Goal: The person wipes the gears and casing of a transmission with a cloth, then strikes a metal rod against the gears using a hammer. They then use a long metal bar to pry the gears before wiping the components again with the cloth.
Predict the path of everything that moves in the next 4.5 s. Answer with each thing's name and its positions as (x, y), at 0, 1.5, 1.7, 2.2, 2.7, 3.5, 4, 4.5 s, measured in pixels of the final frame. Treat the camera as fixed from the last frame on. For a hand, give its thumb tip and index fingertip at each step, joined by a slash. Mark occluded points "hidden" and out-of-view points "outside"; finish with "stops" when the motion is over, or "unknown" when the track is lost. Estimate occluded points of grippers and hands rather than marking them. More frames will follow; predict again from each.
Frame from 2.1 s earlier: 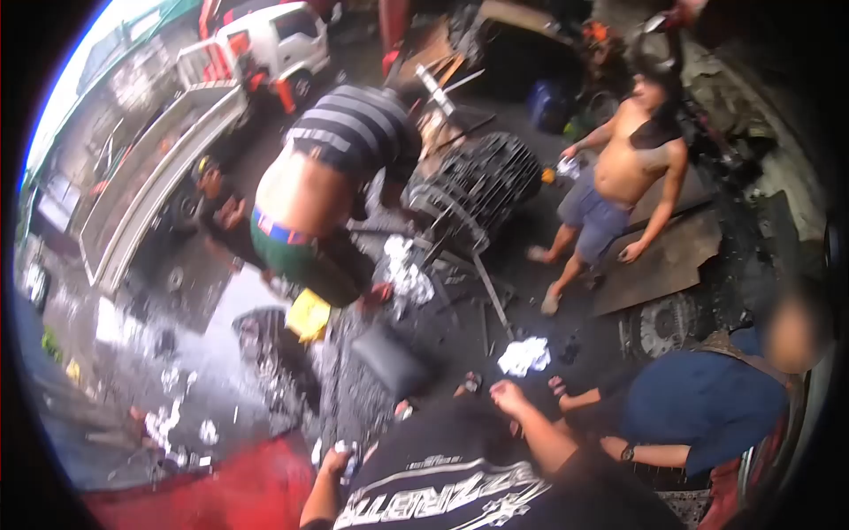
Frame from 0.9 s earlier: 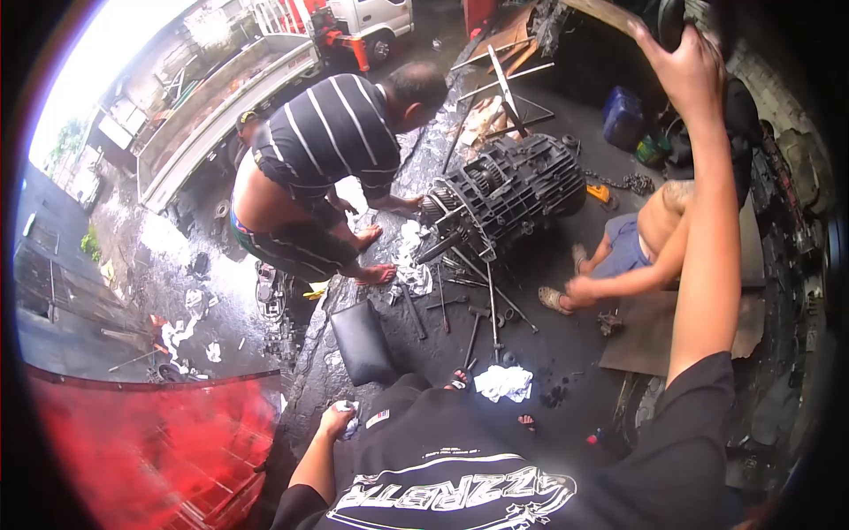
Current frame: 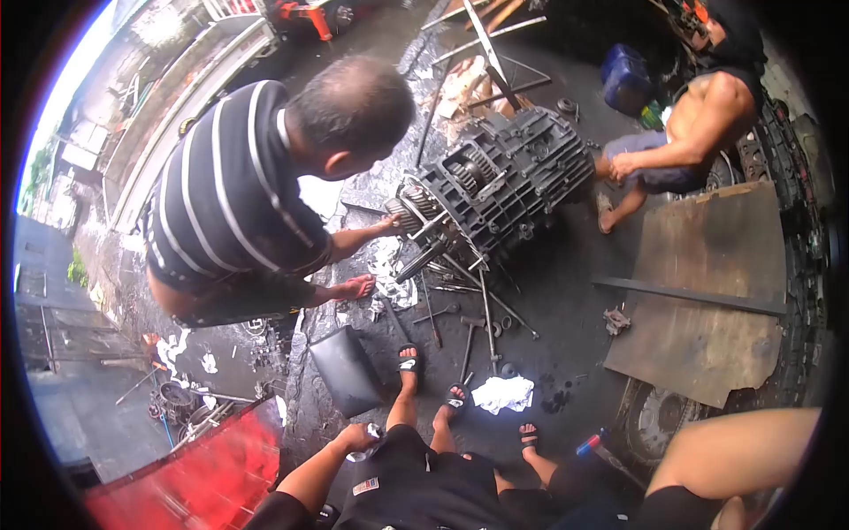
crumpled stained white cloth: (365, 443) (436, 449) (431, 452) (426, 452) (427, 449) (428, 447) (418, 449) (379, 431)
left hand: (384, 435)/(375, 429) (435, 453)/(442, 445) (428, 451)/(434, 445) (421, 454)/(425, 447) (421, 451)/(426, 445) (420, 450)/(427, 445) (414, 448)/(421, 442) (378, 429)/(379, 420)

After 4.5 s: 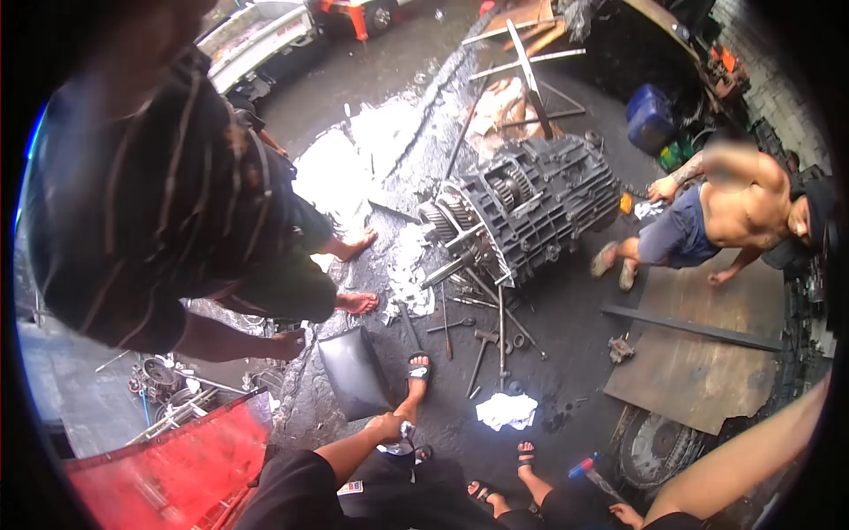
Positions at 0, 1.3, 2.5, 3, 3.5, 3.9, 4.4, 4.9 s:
crumpled stained white cloth: (401, 436) (261, 525) (229, 490) (230, 473) (236, 485) (233, 501) (242, 494) (228, 508)
left hand: (401, 434)/(401, 424) (261, 522)/(263, 520) (232, 489)/(235, 487) (231, 473)/(230, 467) (235, 483)/(235, 479) (235, 496)/(237, 496) (241, 493)/(242, 488) (232, 505)/(238, 506)

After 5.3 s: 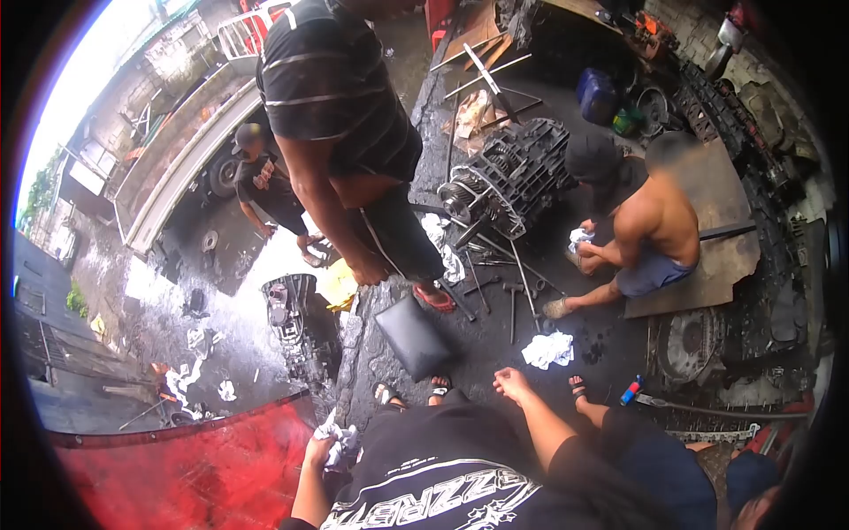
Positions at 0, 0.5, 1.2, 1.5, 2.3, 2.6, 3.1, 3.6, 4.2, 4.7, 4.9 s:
crumpled stained white cloth: (338, 443) (338, 456) (296, 440) (264, 407) (268, 366) (265, 373) (306, 425) (309, 395) (315, 411) (317, 404) (319, 401)
left hand: (339, 435)/(340, 432) (340, 451)/(344, 448) (292, 438)/(292, 436) (260, 399)/(260, 403) (268, 361)/(268, 360) (264, 372)/(265, 372) (307, 424)/(306, 423) (311, 398)/(310, 398) (317, 414)/(321, 412) (318, 405)/(318, 407) (319, 402)/(320, 404)
right hand: (496, 375)/(495, 376) (493, 378)/(493, 380) (452, 368)/(453, 370) (396, 369)/(396, 368) (396, 389)/(398, 390) (423, 372)/(425, 372) (488, 400)/(488, 402) (493, 414)/(490, 416) (496, 415)/(493, 416) (494, 406)/(492, 407) (493, 407)/(491, 408)

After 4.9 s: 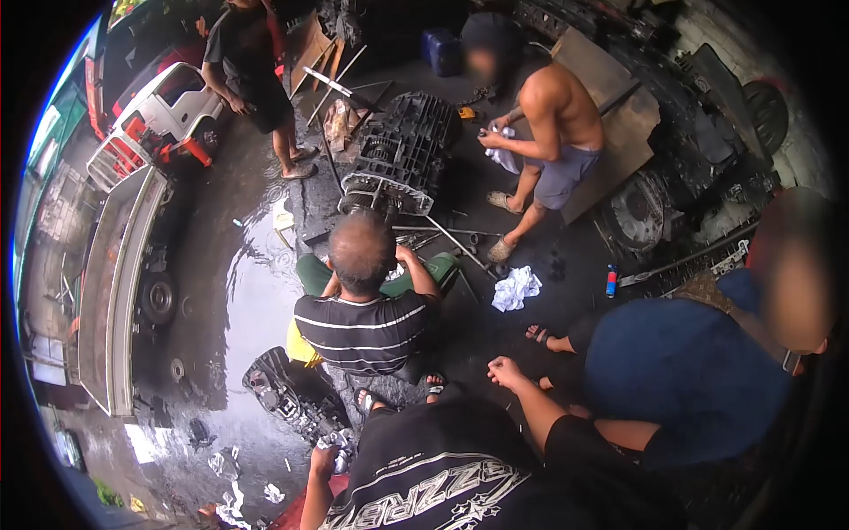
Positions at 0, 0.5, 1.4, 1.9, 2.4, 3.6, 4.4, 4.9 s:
crumpled stained white cloth: (338, 447) (327, 456) (281, 415) hidden hidden (410, 404) (429, 407) (468, 376)
left hand: (338, 448)/(340, 449) (333, 464)/(330, 466) (287, 424)/(288, 411) (285, 407)/(286, 406) (333, 395)/(336, 390) (427, 400)/(408, 403) (434, 405)/(429, 404) (467, 369)/(460, 375)
right hand: (488, 364)/(488, 366) (504, 390)/(504, 394) (448, 421)/(447, 421) (458, 454)/(455, 455) (399, 512)/(402, 514) (561, 362)/(559, 361) (515, 260)/(510, 260) (544, 226)/(543, 229)

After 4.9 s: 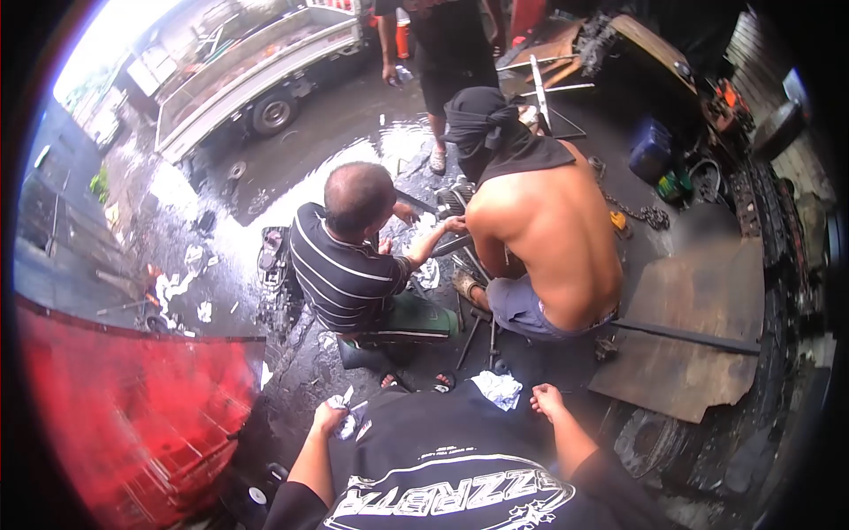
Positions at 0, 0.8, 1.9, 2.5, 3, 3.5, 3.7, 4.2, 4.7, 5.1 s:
crumpled stained white cloth: (344, 415) (333, 435) (291, 378) (292, 379) (293, 382) (293, 382) (295, 382) (296, 382) (294, 384) (297, 392)
left hand: (347, 411)/(342, 407) (334, 432)/(332, 430) (290, 377)/(292, 376) (292, 379)/(292, 378) (295, 383)/(294, 379) (295, 381)/(294, 379) (297, 382)/(296, 379) (299, 382)/(298, 377) (297, 384)/(296, 379) (302, 390)/(302, 388)
right hand: (534, 390)/(532, 391) (510, 391)/(508, 390) (447, 441)/(446, 440) (440, 429)/(439, 425) (437, 436)/(436, 433) (438, 433)/(437, 430) (439, 435)/(437, 432) (439, 433)/(438, 430) (443, 433)/(442, 430) (461, 415)/(460, 412)

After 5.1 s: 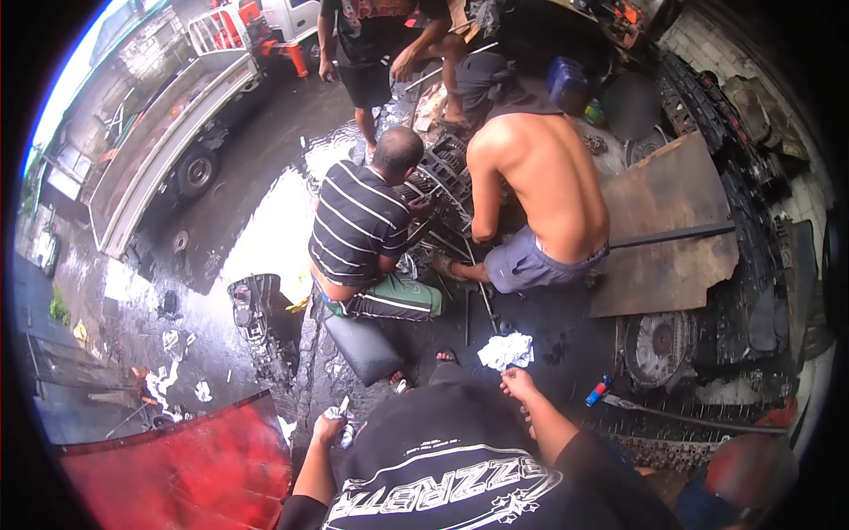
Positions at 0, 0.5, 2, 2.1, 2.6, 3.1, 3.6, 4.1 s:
crumpled stained white cloth: (341, 424) (373, 428) (380, 441) stops
left hand: (345, 420)/(343, 418) (374, 425)/(371, 423) (383, 436)/(380, 436) stops
right hand: (504, 376)/(501, 375) (513, 337)/(510, 336) (508, 341)/(507, 342) stops

